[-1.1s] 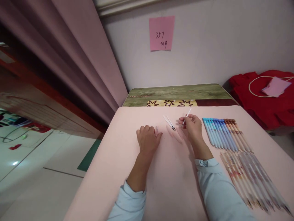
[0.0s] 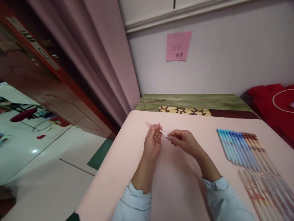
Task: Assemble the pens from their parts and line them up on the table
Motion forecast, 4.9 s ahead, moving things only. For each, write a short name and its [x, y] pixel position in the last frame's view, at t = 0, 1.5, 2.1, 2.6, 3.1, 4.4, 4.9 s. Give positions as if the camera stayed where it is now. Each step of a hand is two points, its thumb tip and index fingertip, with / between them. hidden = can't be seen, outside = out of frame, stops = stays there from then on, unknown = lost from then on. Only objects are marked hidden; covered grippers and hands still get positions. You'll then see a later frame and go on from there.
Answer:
white ink refill: [163, 133] [156, 126] [159, 128] [160, 128] [161, 128] hidden hidden
pale pink pen barrel: hidden hidden [192, 137] [174, 131] [174, 132] [167, 131] [168, 132]
left hand: [153, 127]/[155, 126] [150, 127]/[152, 124] [152, 126]/[154, 126] [153, 126]/[155, 127] [154, 126]/[155, 126] [160, 127]/[160, 128] [160, 127]/[160, 128]
right hand: [168, 138]/[168, 140] [194, 143]/[199, 144] [192, 138]/[197, 141] [177, 135]/[177, 136] [178, 135]/[178, 136] [171, 130]/[173, 139] [168, 133]/[172, 135]

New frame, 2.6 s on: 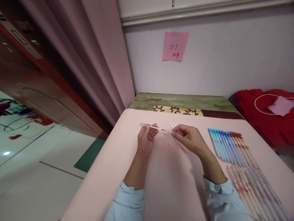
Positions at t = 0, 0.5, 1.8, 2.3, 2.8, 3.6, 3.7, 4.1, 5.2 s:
translucent pink pen top: [145, 125] [145, 125] [150, 125] [150, 125] [151, 125] [137, 114] [145, 113] [214, 149] [232, 174]
pale pink pen barrel: [170, 131] [170, 132] [163, 131] [164, 131] [163, 131] [150, 127] [158, 127] [218, 180] [238, 203]
left hand: [149, 126]/[150, 126] [149, 125]/[150, 126] [156, 127]/[156, 128] [156, 127]/[156, 128] [156, 127]/[157, 128] [149, 121]/[149, 122] [158, 119]/[157, 120] [237, 160]/[226, 162] [249, 176]/[243, 180]
right hand: [173, 134]/[173, 136] [174, 134]/[174, 136] [167, 130]/[169, 139] [164, 133]/[167, 135] [166, 131]/[167, 139] [160, 130]/[156, 140] [167, 129]/[154, 139] unknown

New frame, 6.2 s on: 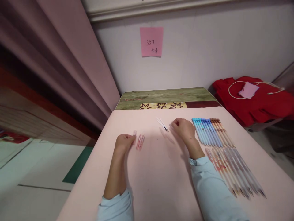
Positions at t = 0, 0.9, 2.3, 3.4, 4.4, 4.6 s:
translucent pink pen top: [135, 136] [133, 129] [129, 129] [132, 129] stops
white ink refill: [164, 124] [160, 125] [139, 128] [143, 130] hidden hidden
pale pink pen barrel: [173, 129] hidden [163, 126] [152, 134] [148, 134] [147, 131]
right hand: [174, 124]/[174, 127] [165, 129]/[167, 131] [166, 130]/[165, 128] [153, 137]/[152, 137] [153, 138]/[152, 137] [151, 134]/[151, 132]

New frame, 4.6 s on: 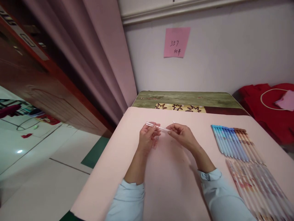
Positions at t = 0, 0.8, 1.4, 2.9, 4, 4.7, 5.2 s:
translucent pink pen top: [151, 125] [149, 124] [150, 124] [149, 123] [225, 149] [225, 165] [224, 163]
pale pink pen barrel: [164, 130] [163, 128] [163, 129] [160, 130] [247, 189] [241, 195] [244, 197]
left hand: [156, 126]/[154, 125] [154, 125]/[153, 125] [155, 125]/[153, 125] [154, 126]/[154, 125] [249, 166]/[233, 159] [241, 176]/[230, 167] [152, 128]/[148, 130]
right hand: [168, 133]/[167, 131] [164, 131]/[167, 130] [164, 129]/[167, 132] [163, 129]/[164, 136] [148, 144]/[147, 146] [148, 147]/[148, 148] [182, 125]/[181, 127]

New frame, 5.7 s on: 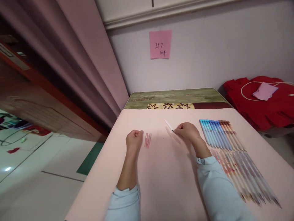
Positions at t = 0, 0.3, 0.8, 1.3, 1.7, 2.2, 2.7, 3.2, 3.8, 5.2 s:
translucent pink pen top: [149, 141] [149, 141] [151, 135] [152, 126] [149, 130] [140, 129] [139, 129] [135, 132] [150, 130] [143, 133]
white ink refill: [169, 126] [169, 126] [169, 126] [169, 125] [169, 125] [169, 125] [168, 122] [160, 122] [169, 111] [150, 123]
pale pink pen barrel: [174, 136] [174, 136] [174, 136] [174, 136] [174, 136] [174, 136] [174, 136] [174, 136] [159, 136] [156, 133]
right hand: [177, 131]/[178, 133] [174, 137]/[180, 139] [174, 136]/[179, 139] [164, 126]/[166, 125] [159, 132]/[161, 131] [174, 131]/[175, 132] [172, 129]/[172, 131] [165, 124]/[168, 123] [164, 118]/[164, 121] [150, 137]/[155, 132]

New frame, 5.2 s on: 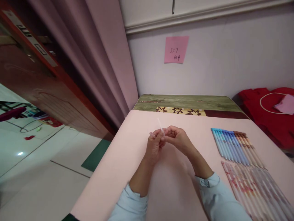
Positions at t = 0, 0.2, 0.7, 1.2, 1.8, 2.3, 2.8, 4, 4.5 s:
translucent pink pen top: [154, 135] [149, 131] [145, 130] [150, 129] [148, 127] [146, 126] [147, 126] [143, 117] [223, 169]
white ink refill: [161, 126] [166, 124] [156, 135] hidden hidden hidden hidden hidden hidden
pale pink pen barrel: [164, 136] [170, 134] [163, 139] [161, 135] [160, 133] [159, 132] [159, 132] [158, 131] [229, 195]
left hand: [162, 131]/[164, 130] [153, 128]/[157, 127] [146, 128]/[150, 126] [154, 128]/[156, 124] [151, 128]/[151, 127] [151, 127]/[151, 127] [151, 127]/[151, 127] [155, 122]/[150, 118] [236, 174]/[227, 169]
right hand: [162, 139]/[166, 136] [166, 135]/[168, 133] [167, 145]/[167, 146] [164, 140]/[164, 138] [163, 132]/[163, 138] [162, 134]/[164, 137] [162, 132]/[162, 140] [161, 129]/[157, 141] [148, 145]/[149, 151]

